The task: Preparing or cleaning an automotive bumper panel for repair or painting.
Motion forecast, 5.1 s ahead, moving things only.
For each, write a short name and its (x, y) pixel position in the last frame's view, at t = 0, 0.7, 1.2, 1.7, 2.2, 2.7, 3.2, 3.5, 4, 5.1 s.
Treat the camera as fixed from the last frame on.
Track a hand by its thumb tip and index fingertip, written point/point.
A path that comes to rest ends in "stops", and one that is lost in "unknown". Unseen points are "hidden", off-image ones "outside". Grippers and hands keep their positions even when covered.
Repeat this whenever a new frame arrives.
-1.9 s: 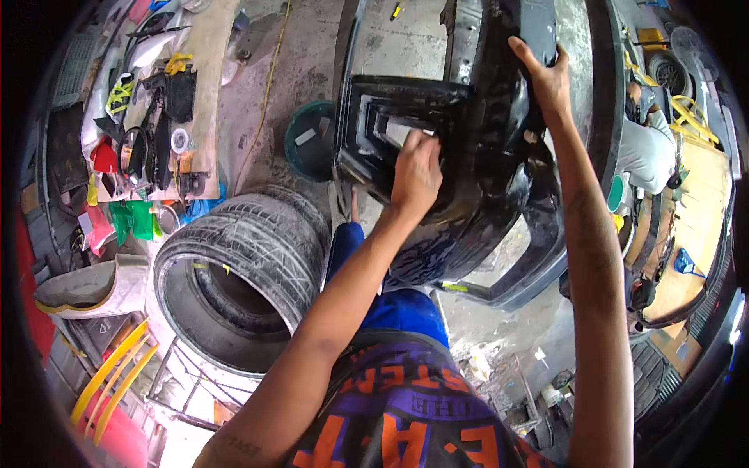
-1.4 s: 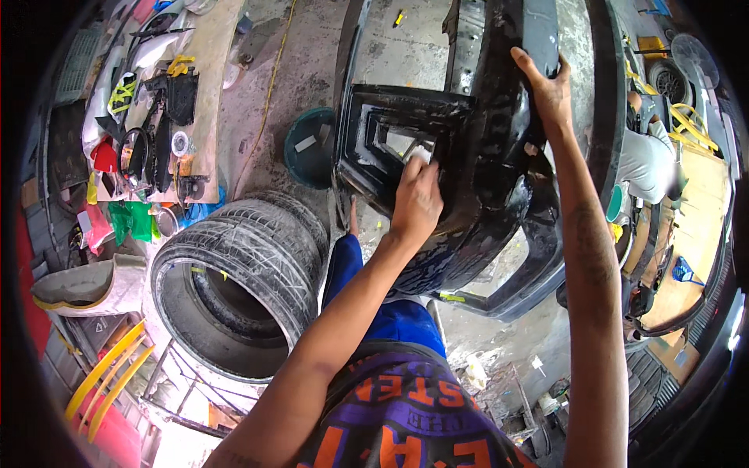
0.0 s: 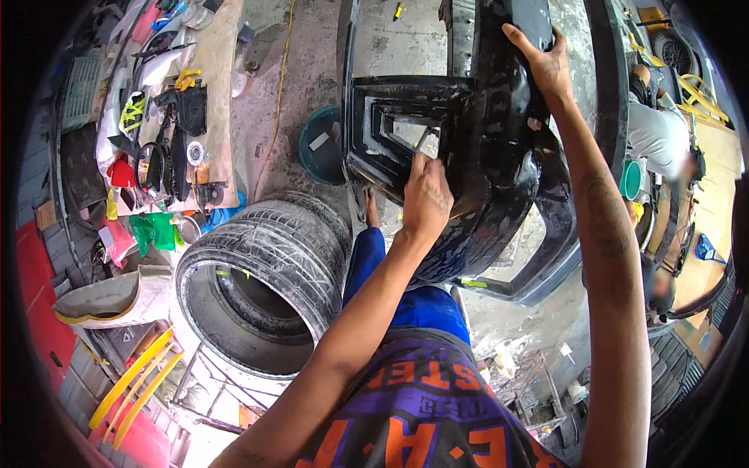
small folded sandpaper piece: (426, 152) (428, 139) (428, 143) (428, 144) (422, 133) (424, 131) (426, 128) (412, 121) (438, 125) (314, 162)
left hand: (439, 172)/(439, 166) (443, 152)/(443, 147) (441, 154)/(442, 152) (441, 149)/(439, 149) (435, 143)/(433, 142) (403, 131)/(401, 128) (432, 140)/(430, 140) (427, 134)/(427, 130) (439, 136)/(440, 138) (341, 165)/(338, 160)
right hand: (502, 29)/(550, 25) (505, 29)/(553, 28) (505, 31)/(553, 30) (504, 32)/(550, 30) (492, 29)/(540, 26) (468, 23)/(528, 15) (494, 27)/(544, 25) (487, 20)/(536, 17) (499, 19)/(535, 15) (605, 51)/(611, 65)

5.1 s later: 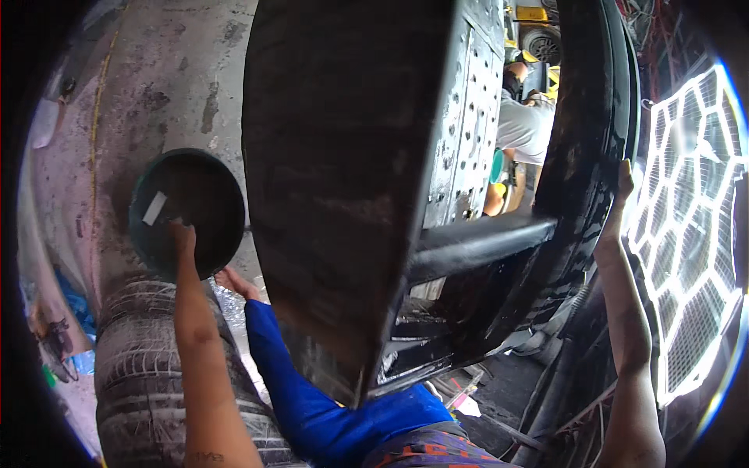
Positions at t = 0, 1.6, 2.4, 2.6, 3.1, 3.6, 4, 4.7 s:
small folded sandpaper piece: (177, 222) hidden hidden (395, 233) (437, 225) (438, 225) (439, 225) hidden
left hand: (210, 220)/(205, 213) (423, 238)/(428, 223) (412, 230)/(412, 218) (405, 237)/(407, 223) (424, 234)/(430, 220) (438, 230)/(441, 219) (429, 233)/(432, 223) (416, 232)/(421, 220)
right hand: (629, 164)/(604, 148) (557, 110)/(560, 85) (554, 107)/(557, 85) (557, 112)/(556, 87) (559, 113)/(558, 87) (561, 110)/(559, 84) (563, 114)/(556, 89) (564, 114)/(562, 86)

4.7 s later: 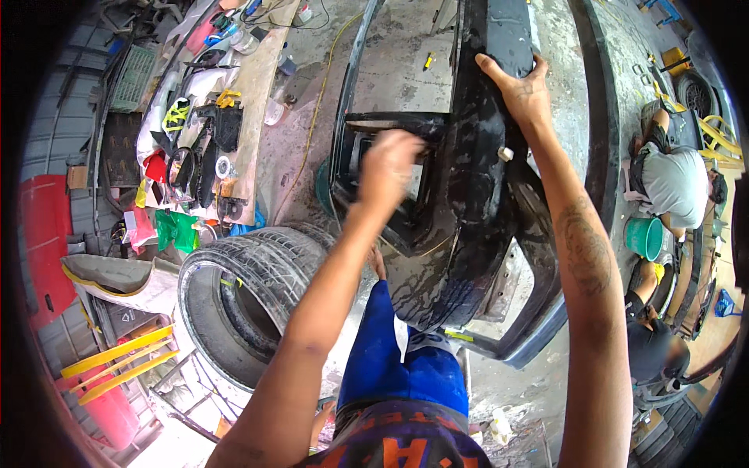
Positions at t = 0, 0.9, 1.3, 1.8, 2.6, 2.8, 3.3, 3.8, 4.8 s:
small folded sandpaper piece: hidden (421, 141) (400, 140) (433, 137) (400, 129) (394, 125) (341, 115) (344, 198) (372, 133)
left hand: (403, 143)/(408, 139) (407, 138)/(410, 134) (398, 135)/(400, 131) (419, 141)/(423, 136) (393, 129)/(395, 123) (395, 125)/(395, 117) (336, 127)/(332, 121) (342, 191)/(341, 192) (353, 141)/(358, 130)
right hand: (478, 61)/(540, 58) (481, 51)/(540, 56) (489, 58)/(548, 56) (582, 217)/(618, 193) (576, 202)/(610, 189) (583, 207)/(611, 191) (593, 214)/(617, 197) (624, 249)/(631, 227) (607, 235)/(626, 229)

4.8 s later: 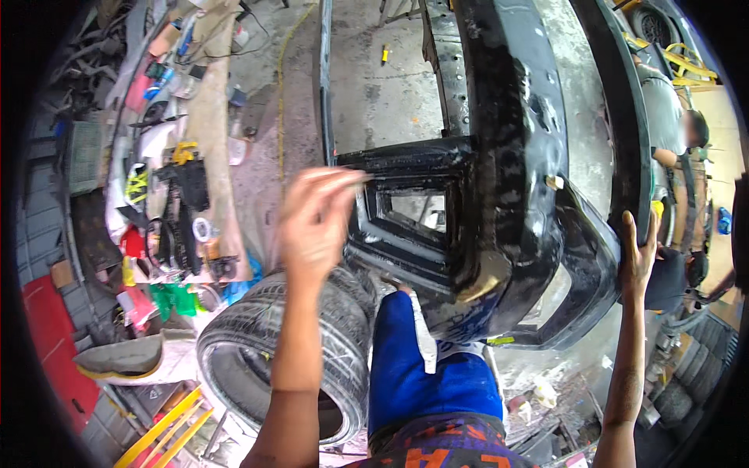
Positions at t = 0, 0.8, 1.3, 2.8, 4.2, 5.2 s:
small folded sandpaper piece: (365, 177) (398, 178) (434, 175) (441, 161) (439, 188) (407, 170)
left hand: (344, 192)/(346, 178) (397, 181)/(406, 171) (413, 179)/(423, 169) (423, 176)/(433, 169) (442, 195)/(441, 194) (421, 183)/(420, 185)
right hand: (627, 216)/(641, 202) (613, 205)/(624, 195) (609, 201)/(619, 191) (608, 198)/(624, 186) (635, 223)/(654, 203) outside

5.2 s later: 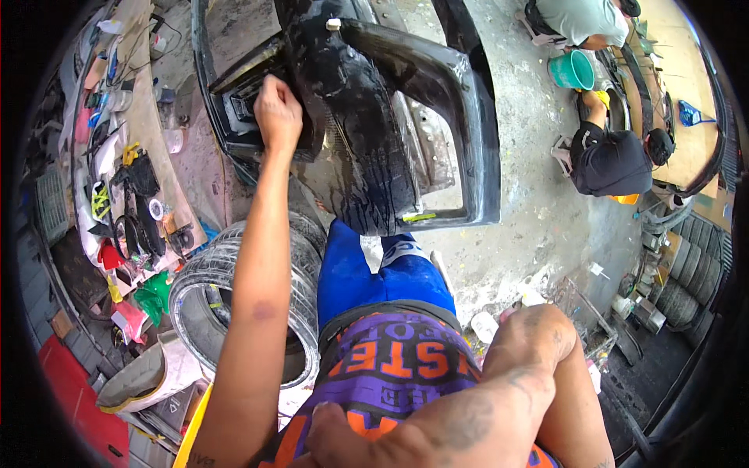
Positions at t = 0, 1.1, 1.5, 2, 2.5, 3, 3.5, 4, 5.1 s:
small folded sandpaper piece: (273, 76) (285, 64) (292, 85) (296, 42) (271, 59) (294, 49) (254, 72) (205, 116) (298, 193)
left hand: (288, 83)/(286, 84) (296, 74)/(294, 75) (300, 93)/(296, 96) (298, 45)/(291, 45) (269, 64)/(266, 62) (289, 68)/(285, 69) (259, 81)/(255, 79) (196, 104)/(196, 109) (284, 196)/(290, 201)
right hand: outside/(291, 466) outside (433, 1)/outside (447, 3)/outside (442, 4)/outside (434, 5)/outside (434, 10)/outside (428, 2)/outside (300, 198)/(308, 192)

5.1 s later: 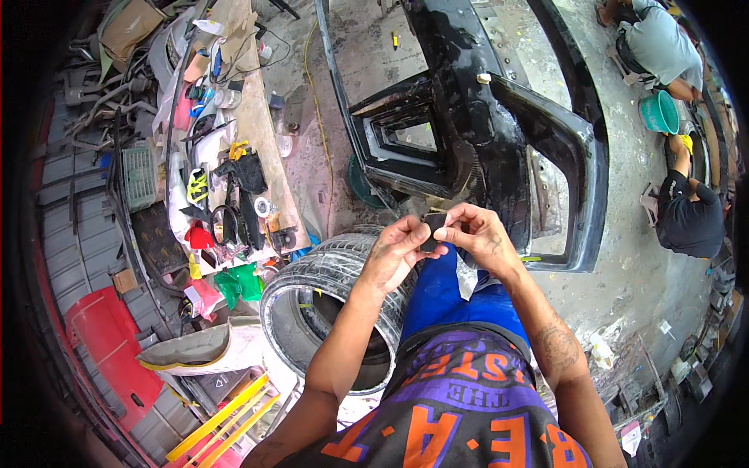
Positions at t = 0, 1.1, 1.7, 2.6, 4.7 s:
small folded sandpaper piece: (434, 227) (351, 225) (332, 232) (375, 118) (364, 97)
left hand: (422, 227)/(425, 232) (346, 224)/(344, 233) (327, 233)/(326, 239) (376, 127)/(375, 122) (362, 104)/(360, 102)
right hand: (437, 232)/(443, 227) (415, 121)/(415, 108) (414, 121)/(412, 113) (536, 27)/outside unknown

